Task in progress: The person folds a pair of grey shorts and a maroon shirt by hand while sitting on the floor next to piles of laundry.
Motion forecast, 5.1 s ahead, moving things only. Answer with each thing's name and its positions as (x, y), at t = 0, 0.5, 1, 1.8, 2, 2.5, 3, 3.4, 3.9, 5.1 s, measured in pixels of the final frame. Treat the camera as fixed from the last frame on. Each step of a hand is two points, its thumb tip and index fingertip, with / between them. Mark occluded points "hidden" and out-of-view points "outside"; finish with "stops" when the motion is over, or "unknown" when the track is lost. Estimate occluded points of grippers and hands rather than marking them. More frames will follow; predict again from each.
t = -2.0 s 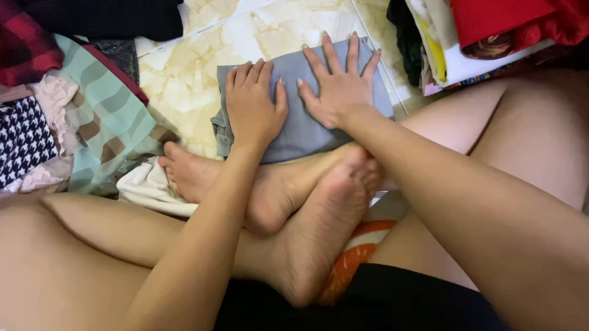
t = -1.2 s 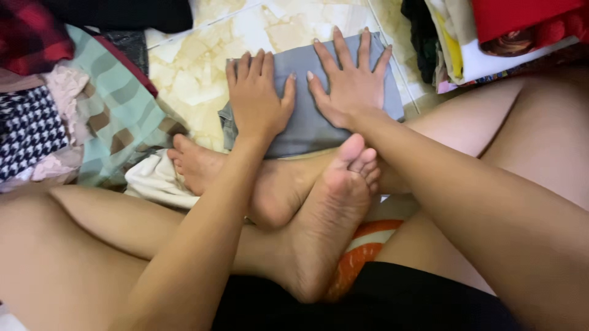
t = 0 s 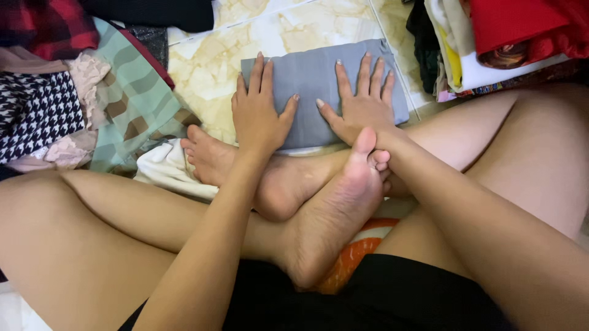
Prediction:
grey shorts: (320, 96) (320, 96) (320, 96) (320, 96) (320, 96) (320, 96) (322, 88) (325, 83) (327, 81) (322, 57)
left hand: (296, 101)/(270, 65) (293, 98)/(254, 62) (264, 85)/(243, 86) (254, 84)/(244, 97) (254, 84)/(243, 93) (248, 81)/(246, 94) (253, 85)/(243, 95) (259, 81)/(248, 88) (264, 84)/(246, 90) (305, 71)/(293, 96)
right hand: (320, 106)/(341, 65) (319, 103)/(339, 61) (320, 101)/(339, 60) (331, 105)/(352, 82) (330, 107)/(352, 83) (331, 105)/(352, 83) (332, 104)/(353, 80) (336, 100)/(354, 71) (335, 100)/(357, 63) (323, 69)/(329, 99)

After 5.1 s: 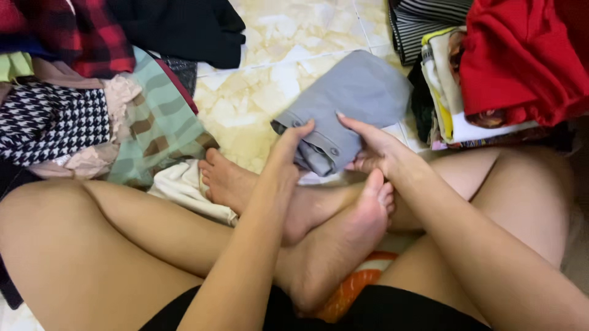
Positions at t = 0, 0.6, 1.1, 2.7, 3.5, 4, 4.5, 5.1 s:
grey shorts: (342, 109) (349, 12) outside outside stops
maroon embroidered shirt: hidden outside outside outside outside (193, 60) (253, 75) (304, 44)
black garment: (179, 28) (179, 28) (179, 28) (216, 42) (268, 92) (337, 125) (344, 190) (330, 212)
left hand: (323, 116)/(307, 135) (252, 114)/(272, 120) (259, 114)/(276, 123) (330, 165)/(310, 168) (210, 66)/(212, 62) (390, 216)/(391, 223) (208, 91)/(212, 125) (201, 43)/(244, 34)
right hand: (337, 116)/(337, 140) (364, 20)/(362, 19) (424, 61)/(441, 53) (330, 165)/(327, 167) (368, 146)/(365, 131) (360, 102)/(358, 101) (327, 209)/(317, 195) (382, 29)/(365, 53)

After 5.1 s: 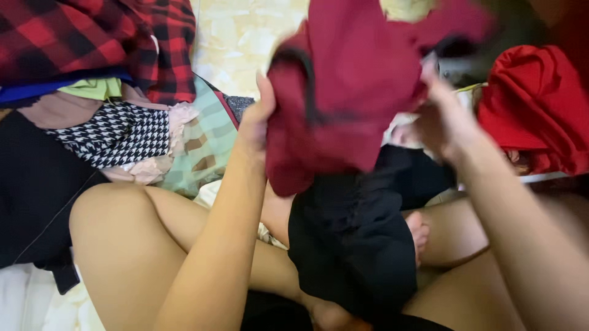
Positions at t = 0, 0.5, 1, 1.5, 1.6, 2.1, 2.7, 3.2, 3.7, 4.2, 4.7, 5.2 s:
maroon embroidered shirt: (345, 87) (265, 116) (286, 140) (314, 144) (319, 142) (319, 135) (317, 137) (304, 150) (255, 71) (296, 140) (299, 146) (304, 145)
black garment: (359, 230) (359, 230) (359, 230) (359, 230) (359, 230) (359, 230) (359, 230) (359, 230) (365, 71) (364, 56) stops
left hand: (267, 84)/(299, 78) (154, 137)/(175, 118) (257, 101)/(241, 108) (298, 137)/(280, 137) (296, 137)/(279, 137) (294, 134)/(274, 133) (294, 133)/(276, 134) (298, 135)/(270, 132) (182, 37)/(177, 56) (383, 181)/(374, 187) (257, 160)/(221, 155) (231, 155)/(227, 167)
right hand: (415, 81)/(397, 98) (426, 113)/(421, 103) (421, 183)/(454, 161) (363, 190)/(366, 166) (362, 180)/(364, 160) (358, 163)/(359, 145) (358, 162)/(358, 144) (341, 155)/(362, 137) (394, 63)/(393, 38) (350, 185)/(355, 156) (381, 157)/(379, 179) (386, 148)/(345, 164)

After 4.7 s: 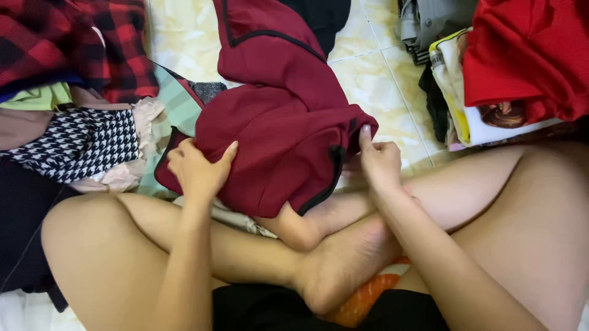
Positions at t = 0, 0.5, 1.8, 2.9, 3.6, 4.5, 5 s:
maroon embroidered shirt: (271, 129) (277, 127) (280, 138) (284, 134) (265, 6) (285, 106) (268, 87)
left hand: (233, 149)/(194, 149) (205, 147)/(204, 160) (211, 155)/(181, 152) (148, 159)/(126, 145) outside (278, 145)/(256, 151) (247, 83)/(249, 75)
right hand: (362, 129)/(364, 151) (365, 119)/(325, 141) (323, 135)/(344, 147) (407, 142)/(417, 149) outside (355, 118)/(378, 117) (388, 111)/(374, 126)

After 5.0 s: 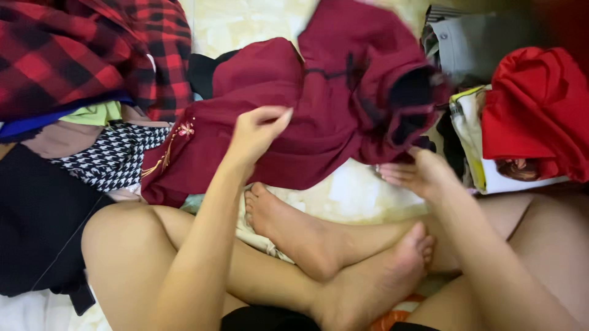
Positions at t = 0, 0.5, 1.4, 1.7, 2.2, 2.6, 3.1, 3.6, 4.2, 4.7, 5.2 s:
maroon embroidered shirt: (299, 120) (300, 126) (262, 150) (224, 143) (250, 190) (259, 187) (307, 181) (304, 183) (301, 176) (318, 165) (338, 163)
left hand: (285, 119)/(286, 110) (294, 128)/(278, 103) (315, 130)/(300, 117) (136, 162)/(134, 139) (176, 150)/(167, 153) (218, 147)/(208, 173) (300, 211)/(285, 212) (279, 181)/(279, 185) (284, 173)/(283, 182) (306, 127)/(299, 124) (316, 145)/(304, 144)
right hand: (409, 152)/(393, 163) (399, 136)/(439, 123) (304, 251)/(316, 249) (363, 155)/(372, 163) (291, 166)/(313, 178) (332, 151)/(329, 148) (415, 123)/(409, 131) (400, 149)/(396, 151) (381, 194)/(378, 192) (392, 177)/(388, 174) (376, 182)/(371, 179)

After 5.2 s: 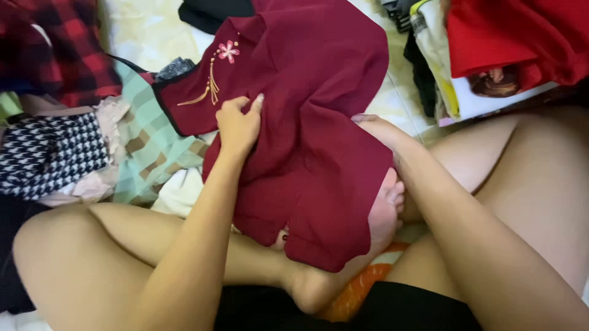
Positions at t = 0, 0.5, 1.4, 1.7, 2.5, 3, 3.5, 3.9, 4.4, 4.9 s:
left hand: (267, 103)/(256, 105) (279, 110)/(273, 118) (280, 109)/(273, 116) (281, 108)/(269, 110) stops
right hand: (346, 132)/(340, 130) (345, 129)/(342, 131) (344, 131)/(343, 134) (344, 131)/(344, 134) (341, 132)/(343, 135) (339, 131)/(340, 133) (338, 131)/(339, 132) (341, 133)/(340, 134) (337, 132)/(339, 134) (343, 117)/(339, 120)

